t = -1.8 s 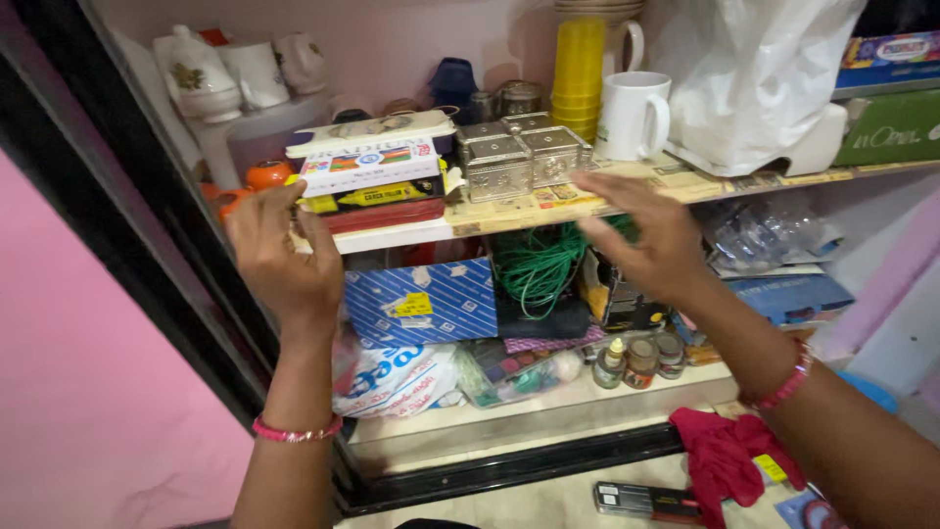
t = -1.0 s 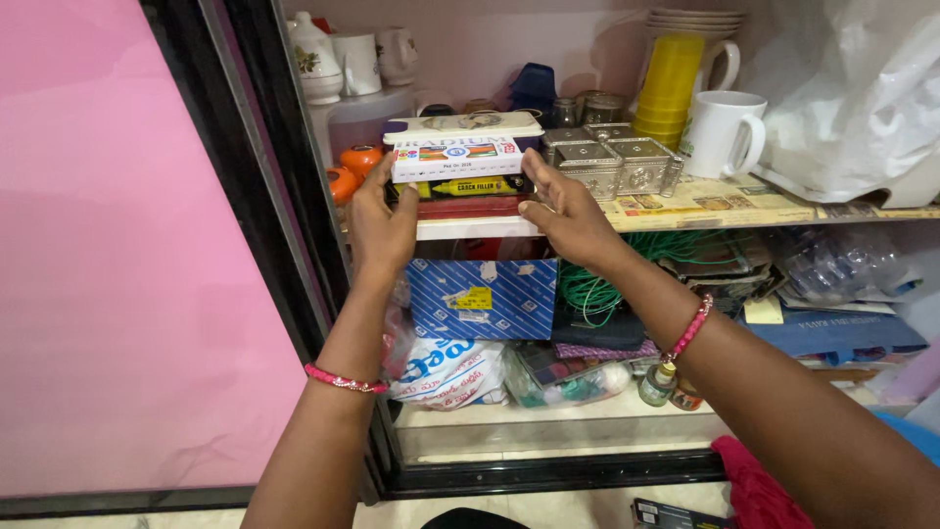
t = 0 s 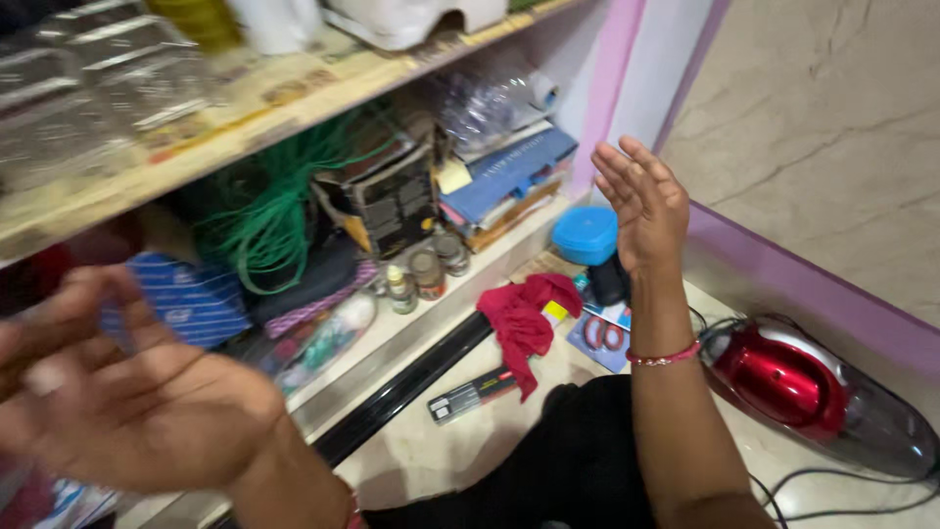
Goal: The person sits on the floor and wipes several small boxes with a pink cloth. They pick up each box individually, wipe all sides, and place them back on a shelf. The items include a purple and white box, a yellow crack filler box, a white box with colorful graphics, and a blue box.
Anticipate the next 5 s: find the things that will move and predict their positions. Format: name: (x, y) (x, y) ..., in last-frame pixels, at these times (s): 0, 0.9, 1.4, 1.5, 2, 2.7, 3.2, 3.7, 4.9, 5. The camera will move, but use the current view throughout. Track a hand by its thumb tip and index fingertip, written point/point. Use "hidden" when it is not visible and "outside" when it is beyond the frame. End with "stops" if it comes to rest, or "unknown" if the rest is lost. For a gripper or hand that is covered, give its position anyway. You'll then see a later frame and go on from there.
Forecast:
pink cloth: (523, 317) (508, 315) (511, 321) (516, 314) (605, 255) (608, 244) (601, 252) (560, 221) (181, 446) (189, 436)
teal Apsara pencil box: (557, 310) (557, 310) (557, 310) (557, 310) (557, 310) (525, 313) (520, 311) (451, 281) (224, 259) (231, 252)
left hand: (63, 361)/(36, 339) (516, 344)/(496, 312) (491, 316)/(490, 294) (485, 303)/(482, 281) (548, 348)/(527, 310) (513, 346)/(510, 319) (506, 340)/(501, 309) (439, 322)/(436, 286) (209, 439)/(242, 380) (212, 436)/(258, 374)
right hand: (635, 170)/(629, 147) (512, 347)/(518, 284) (497, 322)/(493, 298) (504, 306)/(507, 278) (611, 259)/(635, 255) (608, 245)/(628, 233) (606, 247)/(620, 232) (580, 243)/(574, 208) (232, 490)/(183, 435) (237, 484)/(187, 428)

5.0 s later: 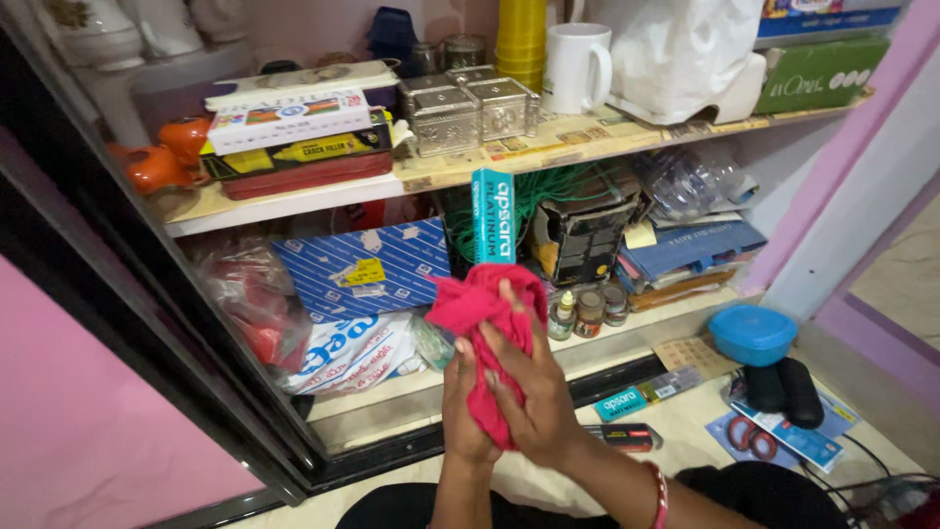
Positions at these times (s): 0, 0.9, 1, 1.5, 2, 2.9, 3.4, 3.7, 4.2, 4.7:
pink cloth: (486, 323) (482, 312) (503, 292) (577, 158) (481, 236) (582, 179) (566, 196) (534, 272) (502, 344) (491, 345)
teal Apsara pencil box: (493, 235) (485, 226) (502, 204) (541, 271) (479, 247) (534, 256) (533, 267) (526, 243) (472, 249) (406, 274)
left hand: (460, 347)/(493, 320) (415, 373)/(478, 314) (441, 377)/(485, 316) (505, 308)/(529, 278) (418, 294)/(483, 265) (532, 321)/(550, 291) (526, 314)/(538, 318) (514, 308)/(521, 304) (402, 362)/(416, 299) (450, 324)/(419, 264)
right hand: (492, 372)/(481, 320) (480, 361)/(494, 300) (485, 331)/(515, 267) (573, 133)/(592, 119) (469, 266)/(462, 230) (570, 171)/(576, 159) (586, 199)/(551, 197) (547, 264)/(519, 254) (480, 346)/(486, 315) (467, 359)/(484, 329)

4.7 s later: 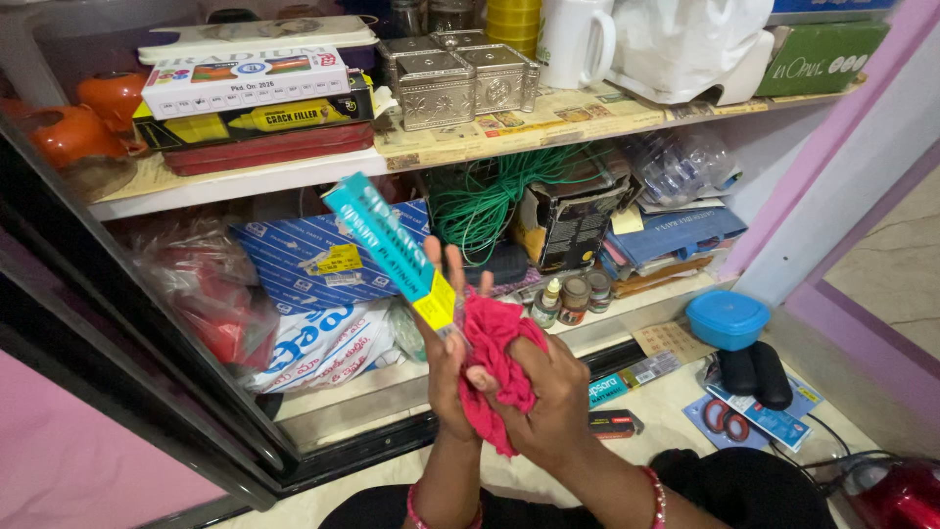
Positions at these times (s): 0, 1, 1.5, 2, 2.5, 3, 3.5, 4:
pink cloth: (496, 353) (456, 342) (468, 214) (453, 349) (475, 223) (446, 345) (481, 227) (453, 361)
teal Apsara pencil box: (429, 298) (437, 254) (502, 367) (440, 262) (506, 369) (441, 257) (511, 373) (454, 260)
left hand: (452, 332)/(411, 257) (422, 315)/(431, 266) (461, 324)/(491, 278) (374, 326)/(422, 258) (445, 319)/(487, 271) (366, 335)/(449, 280) (432, 345)/(491, 282) (387, 339)/(455, 276)
right hand: (469, 370)/(487, 335) (453, 378)/(447, 318) (455, 235)/(459, 168) (448, 379)/(444, 322) (460, 229)/(463, 164) (434, 379)/(431, 318) (468, 217)/(471, 151) (445, 385)/(442, 324)

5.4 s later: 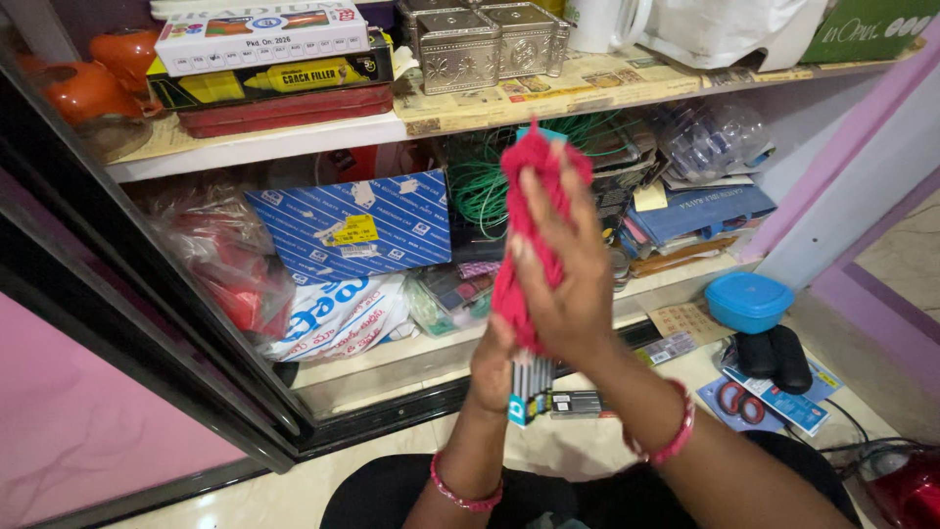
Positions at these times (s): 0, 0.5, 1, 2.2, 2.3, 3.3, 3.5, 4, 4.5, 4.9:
pink cloth: (532, 228) (494, 306) (520, 197) (537, 207) (550, 207) (589, 259) (580, 276) (556, 209) (521, 285) (570, 192)
teal Apsara pencil box: (529, 379) (488, 200) (527, 360) (564, 299) (574, 278) (556, 242) (515, 222) (563, 150) (518, 213) (564, 325)
left hand: (492, 314)/(524, 255) (428, 309)/(495, 260) (467, 312)/(518, 255) (576, 352)/(546, 251) (608, 353)/(558, 250) (528, 289)/(547, 258) (498, 294)/(504, 247) (546, 305)/(552, 264) (491, 307)/(520, 273) (546, 309)/(558, 262)
right hand: (522, 242)/(528, 174) (488, 333)/(490, 268) (511, 210)/(521, 136) (531, 198)/(566, 112) (546, 183)/(570, 106) (578, 220)/(584, 229) (602, 274)/(614, 225) (553, 235)/(558, 178) (510, 330)/(525, 259) (545, 220)/(566, 153)

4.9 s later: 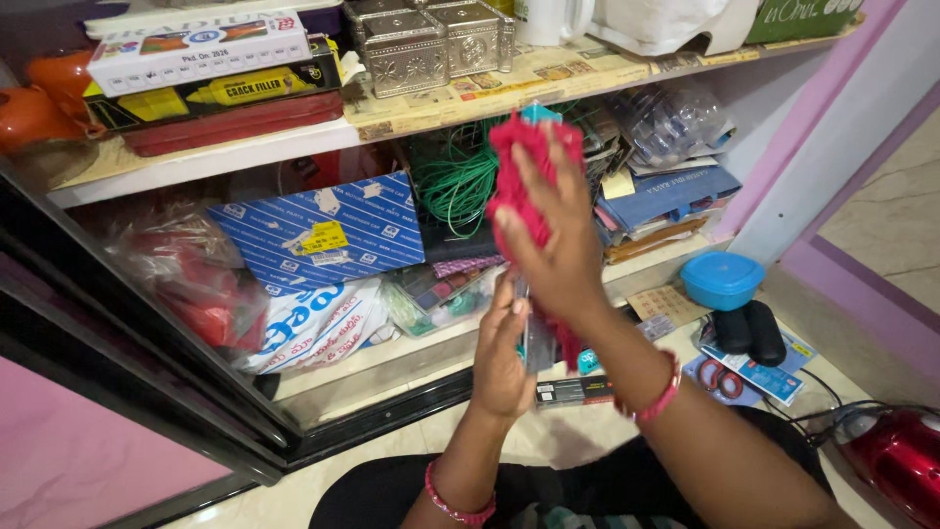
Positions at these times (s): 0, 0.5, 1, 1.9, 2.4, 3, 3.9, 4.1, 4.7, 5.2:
pink cloth: (529, 184) (475, 285) (609, 172) (606, 326) stops
teal Apsara pencil box: (532, 316) (488, 203) (567, 261) (554, 323) (436, 246) outside (237, 23) (236, 24) outside outside
left hand: (512, 301)/(524, 254) (397, 306)/(475, 251) (580, 348)/(564, 266) (498, 363)/(503, 322) (363, 344)/(336, 268) (58, 4)/outside (134, 44)/(134, 9) (122, 41)/(131, 7) outside (544, 182)/(542, 180)
right hand: (503, 214)/(517, 146) (458, 337)/(450, 276) (594, 162)/(609, 116) (654, 254)/(621, 221) (529, 209)/(521, 183) (343, 2)/outside (322, 23)/outside (320, 14)/outside outside (896, 230)/(893, 230)

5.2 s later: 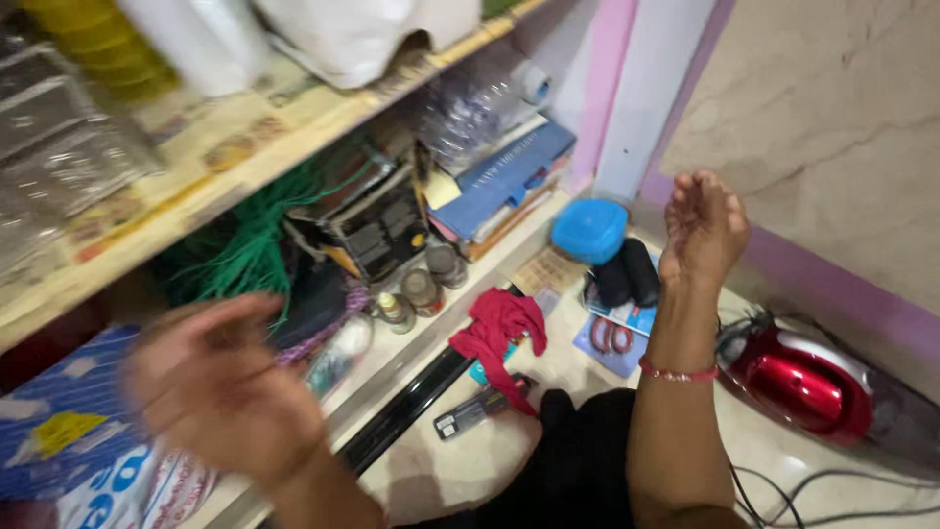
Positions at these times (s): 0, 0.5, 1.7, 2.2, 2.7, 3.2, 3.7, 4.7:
pink cloth: (499, 332) (499, 332) (529, 230) (539, 243) (380, 484) outside outside outside
teal Apsara pencil box: (514, 341) (514, 341) (511, 322) (475, 329) (284, 454) outside hidden outside
left hand: (228, 335)/(229, 329) (489, 338)/(493, 340) (508, 356)/(493, 328) (476, 329)/(476, 311) (377, 375)/(388, 335) (347, 487)/(351, 414) outside/(314, 514) outside/(232, 442)
right hand: (710, 176)/(708, 176) (557, 271)/(557, 268) (555, 216)/(552, 212) (577, 209)/(572, 209) (381, 413)/(385, 375) outside outside outside/(152, 526)

